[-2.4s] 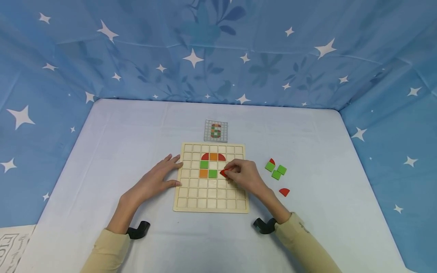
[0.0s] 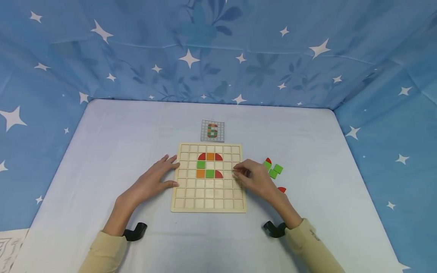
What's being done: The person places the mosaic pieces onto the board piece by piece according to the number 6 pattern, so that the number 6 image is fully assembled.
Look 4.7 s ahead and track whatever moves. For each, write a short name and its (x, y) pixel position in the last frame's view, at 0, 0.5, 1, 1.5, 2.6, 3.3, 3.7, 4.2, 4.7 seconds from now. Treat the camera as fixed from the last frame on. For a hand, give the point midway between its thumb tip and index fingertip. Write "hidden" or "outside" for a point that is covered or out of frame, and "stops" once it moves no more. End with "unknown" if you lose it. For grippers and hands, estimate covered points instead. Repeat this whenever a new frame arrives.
green square mosaic piece: (267, 165) (266, 165) (266, 166) (265, 166) (265, 166) (264, 166) (263, 166) (257, 167) (249, 169)
right hand: (238, 173) (254, 171) (263, 169) (267, 167) (268, 166) (266, 167) (265, 166) (260, 167) (253, 170)

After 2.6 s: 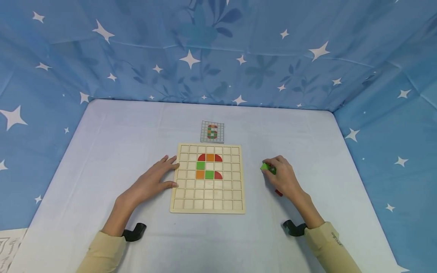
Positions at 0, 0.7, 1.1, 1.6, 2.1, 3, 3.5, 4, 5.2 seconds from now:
green square mosaic piece: (264, 167) (263, 167) (262, 167) (256, 168) (249, 170) (234, 176) (226, 179) (221, 183) (218, 184)
right hand: (267, 167) (265, 168) (265, 167) (260, 168) (252, 171) (238, 177) (229, 181) (224, 184) (222, 186)

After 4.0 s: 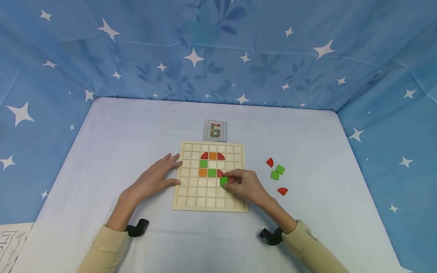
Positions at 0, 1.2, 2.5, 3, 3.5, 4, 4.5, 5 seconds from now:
right hand: (227, 182) (225, 184) (240, 175) (255, 171) (264, 167) (271, 162) stops

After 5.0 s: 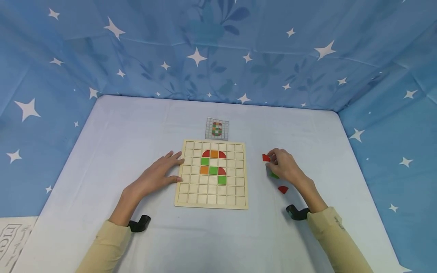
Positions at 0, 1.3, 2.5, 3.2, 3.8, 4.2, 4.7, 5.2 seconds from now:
red quarter-circle mosaic piece: (266, 158) (265, 157) (257, 167) (251, 167) (255, 164) (252, 166) (244, 172) (229, 186)
right hand: (271, 161) (267, 159) (264, 164) (253, 169) (255, 165) (255, 168) (246, 174) (233, 185)

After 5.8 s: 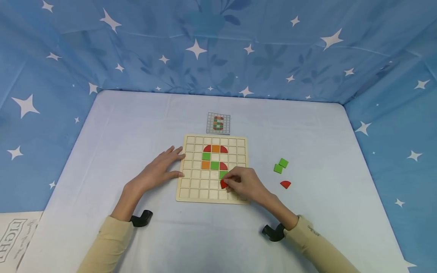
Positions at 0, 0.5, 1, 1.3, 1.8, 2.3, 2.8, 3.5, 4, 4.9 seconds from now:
right hand: (227, 182) (226, 183) (228, 181) (237, 177) (256, 171) (274, 166) (281, 169) (281, 169) (279, 170) (276, 169)

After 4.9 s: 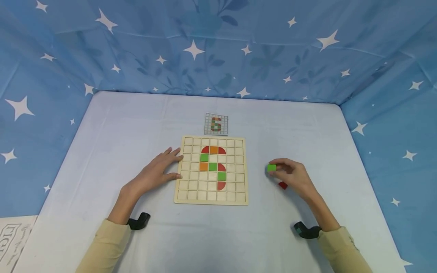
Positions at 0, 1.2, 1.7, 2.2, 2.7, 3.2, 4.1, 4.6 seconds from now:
green square mosaic piece: (272, 168) (240, 177) (223, 179) (214, 182) (211, 185) stops
right hand: (274, 170) (241, 179) (224, 182) (215, 185) (212, 187) (213, 187) (220, 187) (234, 182)

